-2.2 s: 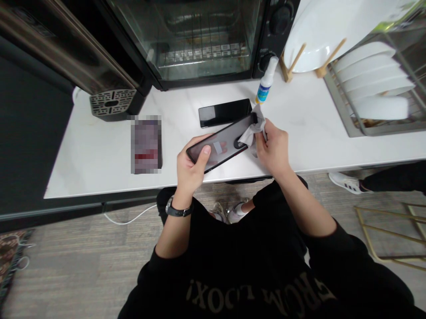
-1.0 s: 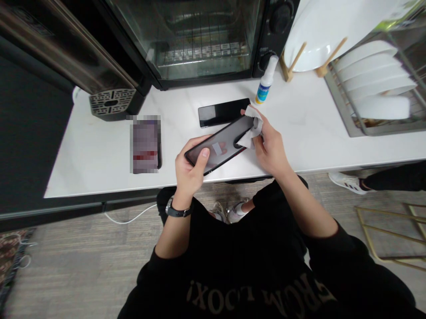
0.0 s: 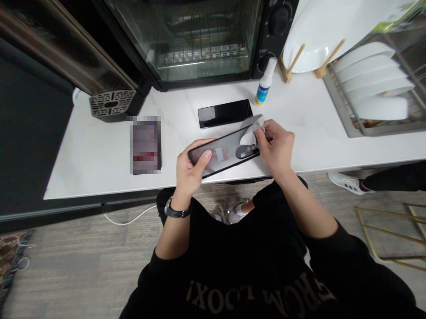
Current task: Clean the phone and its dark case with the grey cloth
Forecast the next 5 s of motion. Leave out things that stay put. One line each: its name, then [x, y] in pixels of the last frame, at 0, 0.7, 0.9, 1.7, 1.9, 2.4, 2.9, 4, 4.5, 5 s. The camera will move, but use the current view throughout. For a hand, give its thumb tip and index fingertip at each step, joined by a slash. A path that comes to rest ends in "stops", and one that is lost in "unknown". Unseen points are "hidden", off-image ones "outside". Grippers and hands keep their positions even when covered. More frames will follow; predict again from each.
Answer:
dark translucent phone case: [225, 150] [230, 141] [245, 154] [249, 148] [242, 152] [248, 146] [242, 150] [242, 149] [246, 144] [239, 148]
grey cloth: [253, 131] [261, 118] [284, 130] [236, 154] [253, 155] [240, 155] [264, 147] [257, 152] [230, 152] [260, 142]
left hand: [213, 152]/[213, 142] [213, 154]/[220, 142] [233, 172]/[248, 160] [223, 165]/[220, 130] [239, 174]/[226, 132] [222, 167]/[218, 130] [235, 174]/[223, 131] [235, 173]/[223, 132] [227, 167]/[222, 132] [233, 172]/[223, 131]
right hand: [257, 129]/[260, 139] [265, 129]/[258, 132] [289, 137]/[278, 139] [221, 179]/[216, 153] [239, 177]/[241, 146] [219, 173]/[220, 149] [248, 166]/[255, 136] [246, 169]/[250, 141] [214, 182]/[218, 152] [237, 157]/[256, 127]

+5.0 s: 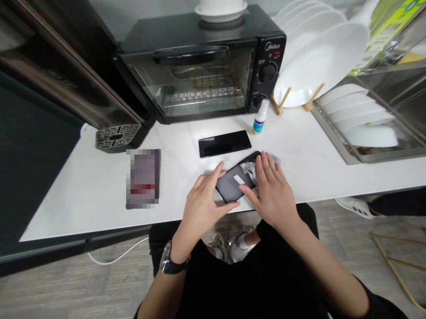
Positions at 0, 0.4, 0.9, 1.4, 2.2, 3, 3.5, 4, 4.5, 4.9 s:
dark translucent phone case: [240, 178] [248, 173] [249, 173] [241, 179] [241, 178] [240, 179] [247, 174] stops
grey cloth: [262, 171] [231, 184] [239, 170] [255, 180] [265, 168] [257, 167] [230, 187] [234, 171] [227, 186] [232, 184]
left hand: [235, 203]/[223, 161] [227, 199]/[223, 162] [226, 195]/[223, 162] [236, 203]/[222, 161] [236, 203]/[223, 161] [237, 203]/[224, 162] [228, 198]/[223, 164] [222, 195]/[223, 163] [225, 197]/[222, 163] [227, 197]/[222, 163]
right hand: [238, 187]/[256, 156] [222, 214]/[219, 184] [222, 186]/[231, 161] [245, 200]/[248, 169] [254, 181]/[263, 155] [253, 177]/[257, 153] [233, 210]/[223, 184] [221, 190]/[226, 164] [224, 204]/[221, 175] [231, 199]/[231, 171]

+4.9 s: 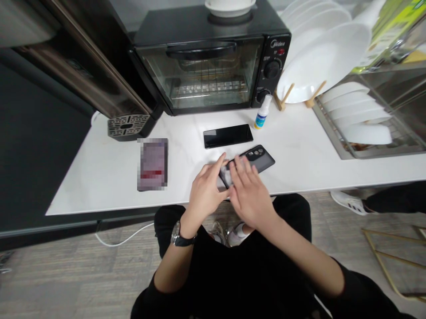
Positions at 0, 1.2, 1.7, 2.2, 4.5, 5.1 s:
dark translucent phone case: [249, 166] [245, 168] [247, 165] [246, 168] [237, 167] [237, 167]
grey smartphone with black screen: [228, 136] [228, 136] [228, 136] [228, 136] [234, 135] [232, 123]
grey cloth: [233, 173] [256, 172] [231, 170] [234, 165] hidden [250, 166]
left hand: [228, 185]/[225, 154] [233, 187]/[227, 152] [227, 184]/[227, 152] [231, 186]/[226, 153] [234, 151]/[225, 126] [231, 112]/[240, 112]
right hand: [232, 186]/[233, 162] [245, 185]/[248, 160] [228, 189]/[229, 165] [235, 179]/[233, 158] unknown

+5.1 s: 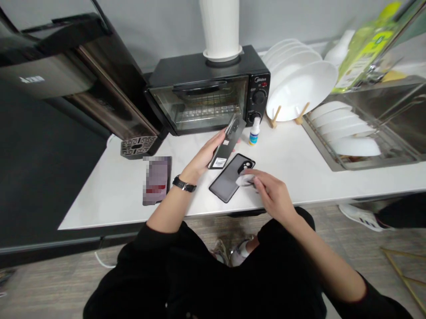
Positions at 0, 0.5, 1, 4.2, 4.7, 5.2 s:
grey smartphone with black screen: [227, 142] [230, 152] [219, 144] [220, 145] [219, 146] [224, 149]
grey cloth: [245, 180] [230, 136] [216, 137] [228, 125] [210, 150] [217, 135]
left hand: [225, 133]/[235, 132] [225, 139]/[237, 141] [211, 133]/[230, 133] [205, 133]/[226, 129] [200, 133]/[227, 132] [207, 134]/[230, 133]
right hand: [255, 181]/[244, 175] [239, 132]/[233, 123] [235, 138]/[218, 133] [231, 138]/[222, 126] [220, 164]/[204, 158] [223, 154]/[210, 141]

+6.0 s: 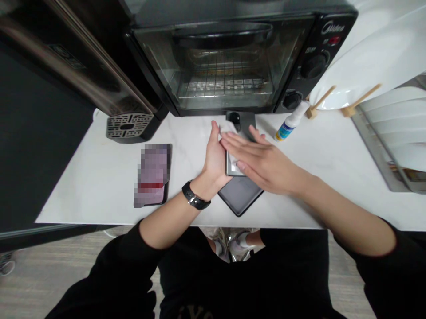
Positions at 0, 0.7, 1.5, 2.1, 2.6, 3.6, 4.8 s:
grey smartphone with black screen: [240, 144] [239, 144] [239, 140] [249, 147] [253, 152] [248, 148] [224, 131]
grey cloth: [230, 139] [229, 143] [229, 148] [240, 121] [266, 112] [241, 138] [243, 126]
left hand: [219, 119]/[251, 120] [218, 120]/[251, 121] [212, 119]/[248, 121] [227, 121]/[256, 119] [230, 116]/[254, 118] [222, 123]/[245, 120] [197, 115]/[230, 102]
right hand: [242, 162]/[221, 138] [239, 164]/[218, 146] [237, 169]/[214, 148] [247, 154]/[230, 125] [263, 137]/[251, 104] [241, 167]/[221, 127] [255, 158]/[223, 138]

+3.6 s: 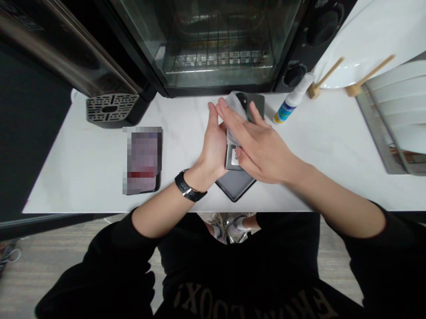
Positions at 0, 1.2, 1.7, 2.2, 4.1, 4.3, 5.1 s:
grey smartphone with black screen: [244, 131] [217, 112] [250, 132] [238, 130] [245, 172] [247, 174] [252, 184]
grey cloth: [235, 117] [237, 103] [256, 93] [230, 126] [250, 141] [242, 188] [267, 171]
left hand: [215, 103]/[240, 100] [185, 92]/[223, 76] [227, 94]/[246, 97] [205, 103]/[241, 101] [233, 137]/[246, 126] [237, 151]/[258, 148] [237, 155]/[260, 151]
right hand: [236, 151]/[212, 103] [251, 141]/[215, 117] [259, 109]/[239, 98] [240, 153]/[212, 125] [250, 189]/[249, 129] [240, 245]/[228, 190] [263, 222]/[270, 162]

